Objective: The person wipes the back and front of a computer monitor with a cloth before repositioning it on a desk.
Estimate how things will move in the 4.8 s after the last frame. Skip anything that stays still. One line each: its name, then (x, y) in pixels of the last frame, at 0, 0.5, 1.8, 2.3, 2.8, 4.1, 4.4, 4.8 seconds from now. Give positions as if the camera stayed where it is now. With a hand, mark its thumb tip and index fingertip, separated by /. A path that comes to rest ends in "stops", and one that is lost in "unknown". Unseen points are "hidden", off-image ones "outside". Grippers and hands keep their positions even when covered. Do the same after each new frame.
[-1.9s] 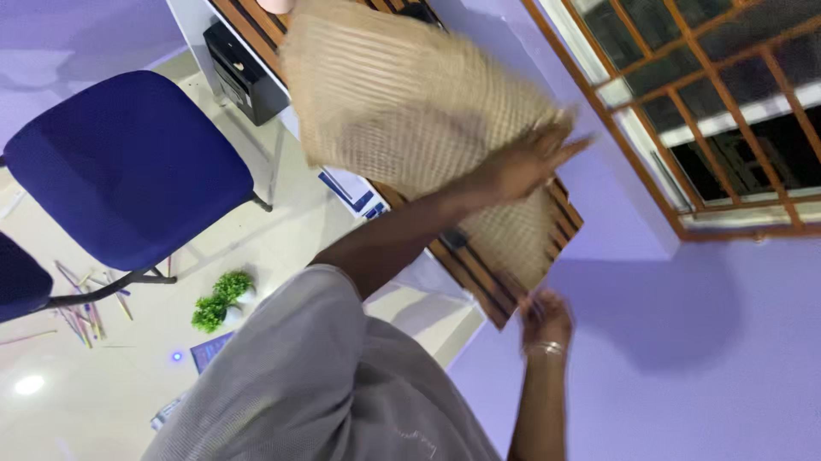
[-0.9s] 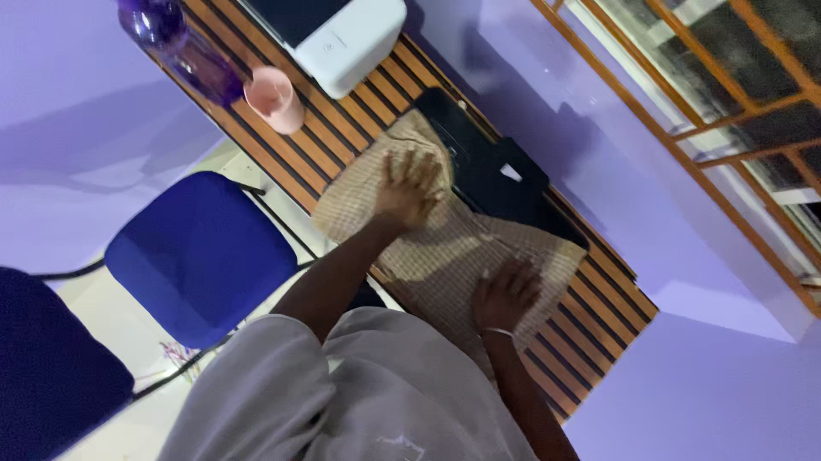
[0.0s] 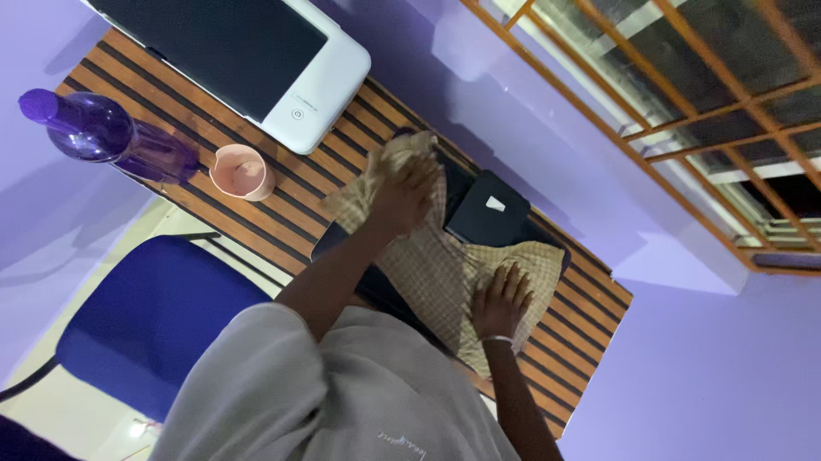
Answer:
beige checked cloth: (443, 262) (435, 277) (458, 290) (482, 228) (446, 190) (431, 212) (440, 204) (428, 183)
left hand: (434, 196)/(441, 166) (414, 280)/(427, 255) (430, 287)/(443, 254) (463, 187)/(481, 146) (497, 220)/(505, 180) (368, 210)/(361, 188) (390, 176)/(388, 159) (390, 142)/(384, 116)
right hand: (482, 286)/(506, 266) (447, 319)/(462, 294) (481, 316)/(504, 299) (562, 274)/(593, 253) (489, 261)/(508, 240) (455, 306)/(474, 290) stops

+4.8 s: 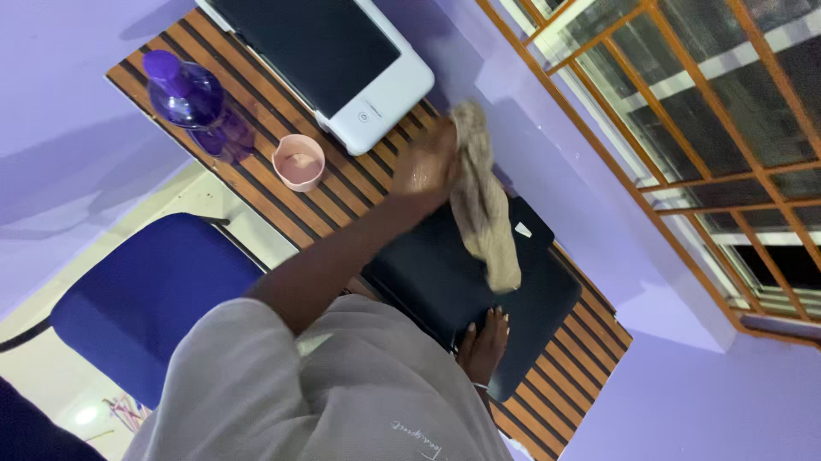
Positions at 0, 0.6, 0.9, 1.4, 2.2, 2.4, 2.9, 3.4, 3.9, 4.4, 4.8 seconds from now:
beige checked cloth: (478, 199) (361, 64) (396, 60) (361, 47) (353, 27) outside (358, 18) outside (346, 49) (381, 88) (409, 193)
left hand: (448, 155)/(450, 131) (387, 63)/(357, 22) (418, 79)/(408, 40) (301, 31)/(287, 27) (362, 31)/outside outside (393, 24)/outside outside (398, 105)/(373, 66) (413, 171)/(412, 129) (421, 251)/(434, 222)
right hand: (474, 325)/(493, 312) (478, 327)/(496, 314) (475, 326)/(492, 311) (474, 325)/(492, 311) (476, 324)/(494, 310) (478, 326)/(497, 314) (478, 327)/(495, 313) (472, 333)/(491, 319) (467, 326)/(486, 311) (472, 334)/(490, 316) (475, 347)/(485, 324)

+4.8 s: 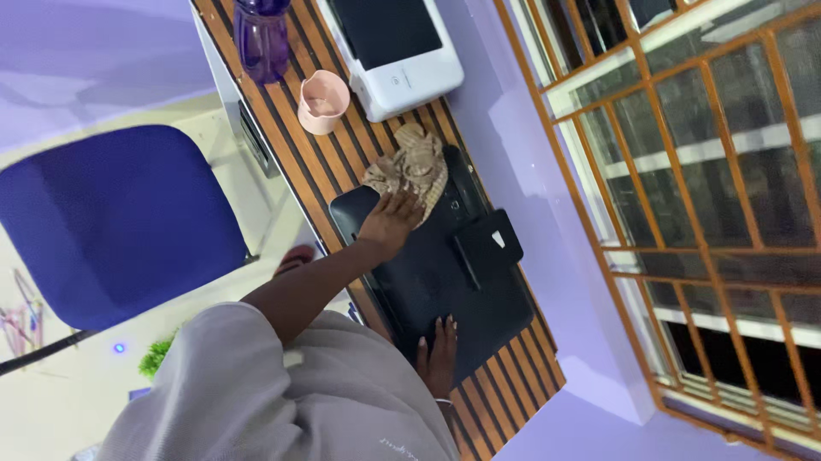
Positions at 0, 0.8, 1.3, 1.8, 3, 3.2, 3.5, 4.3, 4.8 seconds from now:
beige checked cloth: (410, 169) (422, 264) (359, 196) (346, 166) (403, 222) (388, 170) (410, 155) (445, 334) (461, 404)
left hand: (403, 227)/(424, 203) (429, 308)/(439, 274) (395, 238)/(376, 202) (360, 204)/(348, 192) (377, 235)/(392, 218) (387, 213)/(398, 185) (412, 192)/(431, 170) (426, 375)/(438, 372) (446, 323)/(457, 308)
right hand: (425, 338)/(440, 319) (429, 372)/(436, 347) (422, 368)/(433, 347) (415, 356)/(435, 337) (430, 363)/(437, 350) (444, 377)/(445, 366) (445, 390)/(444, 383) (417, 393)/(451, 381) (478, 447)/outside

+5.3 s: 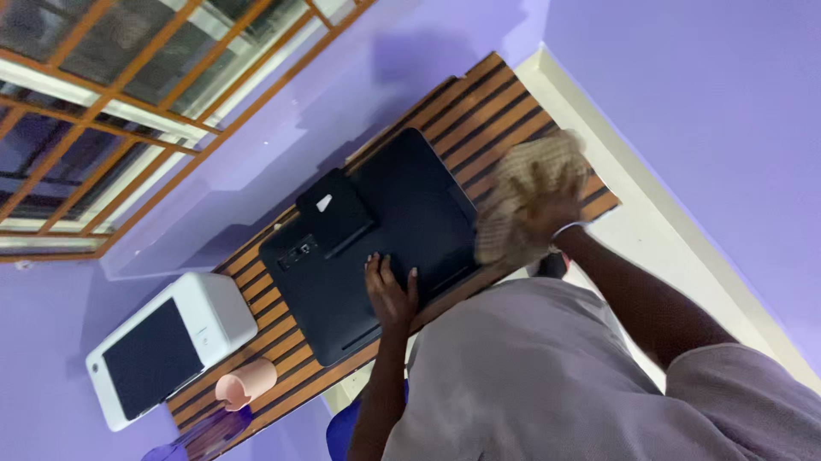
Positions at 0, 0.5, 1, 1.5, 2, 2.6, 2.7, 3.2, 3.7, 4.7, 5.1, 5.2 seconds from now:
beige checked cloth: (529, 195) (485, 158) (450, 112) (476, 122) (552, 195) (565, 191) (562, 189) (559, 191) (559, 184) stops
left hand: (412, 268)/(384, 256) (413, 267)/(382, 256) (411, 268)/(383, 250) (412, 269)/(385, 250) (413, 263)/(387, 247) (412, 264)/(387, 248) (412, 266)/(387, 250) (411, 262)/(384, 247) (416, 264)/(389, 249) (324, 343)/(323, 354) (312, 323)/(311, 342) (313, 319)/(312, 340)
right hand: (515, 211)/(515, 178) (471, 196)/(462, 169) (437, 141)/(430, 103) (472, 146)/(466, 114) (543, 232)/(532, 200) (545, 225)/(553, 191) (546, 209)/(558, 180) (550, 207)/(557, 173) (554, 197)/(563, 157) (498, 206)/(499, 192) (481, 195)/(482, 187) (485, 202)/(485, 190)

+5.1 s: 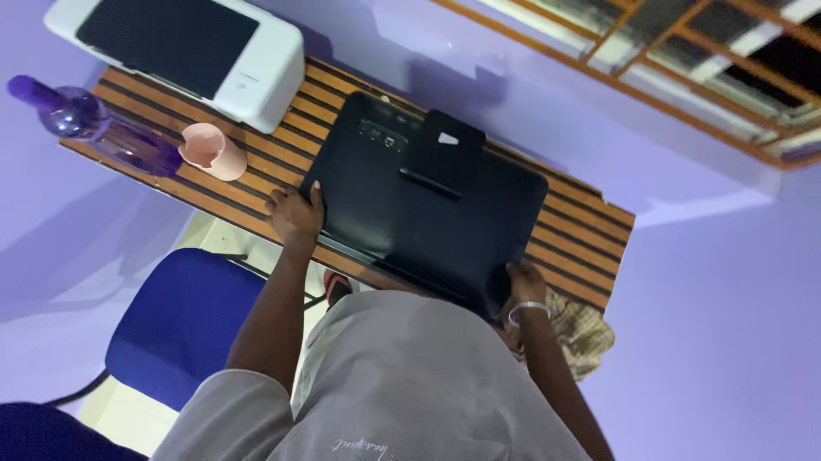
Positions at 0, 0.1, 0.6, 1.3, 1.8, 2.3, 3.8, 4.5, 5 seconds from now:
left hand: (318, 183)/(291, 191) (323, 182)/(295, 190) (326, 207)/(307, 226) (330, 224)/(310, 228) (320, 225)/(318, 241) (322, 230)/(312, 239) (332, 223)/(310, 221) (321, 245)/(326, 271) (299, 217)/(279, 224)
right hand: (512, 266)/(515, 263) (509, 273)/(514, 266) (529, 273)/(539, 268) (534, 264)/(546, 263) (550, 269)/(547, 271) (550, 261)/(548, 269) (540, 256)/(556, 265) (535, 263)/(548, 265) (503, 298)/(523, 287)

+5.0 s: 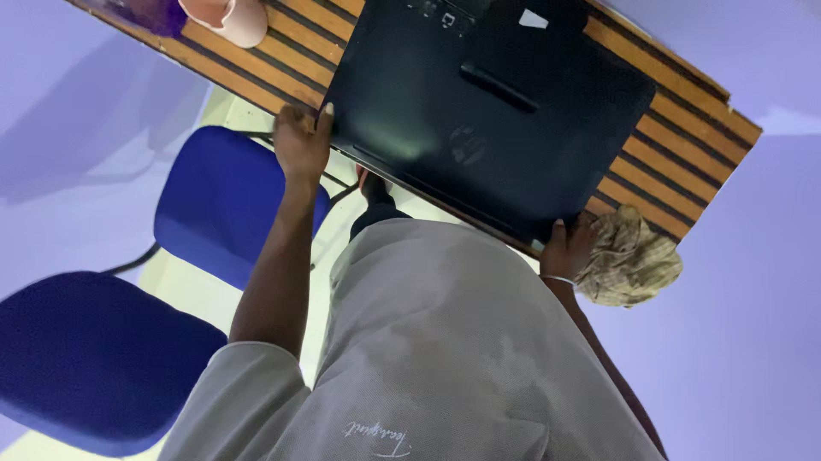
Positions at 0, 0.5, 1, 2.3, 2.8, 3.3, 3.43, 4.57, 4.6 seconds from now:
black computer monitor: (485, 109) (486, 112) (503, 119) (491, 129) (477, 134) (462, 159) (463, 159) (558, 33) (557, 35)
left hand: (330, 107)/(307, 115) (370, 101)/(329, 86) (392, 167)/(346, 156) (378, 169)/(348, 190) (370, 162)/(348, 194) (308, 123)/(307, 157) (289, 95)/(294, 125) outside outside
right hand: (559, 220)/(584, 208) (556, 222)/(583, 212) (610, 191)/(629, 184) (564, 249)/(600, 207) (595, 235)/(621, 205) (626, 280)/(640, 210) (632, 274)/(650, 205) (744, 130)/(795, 104) (743, 128)/(796, 100)

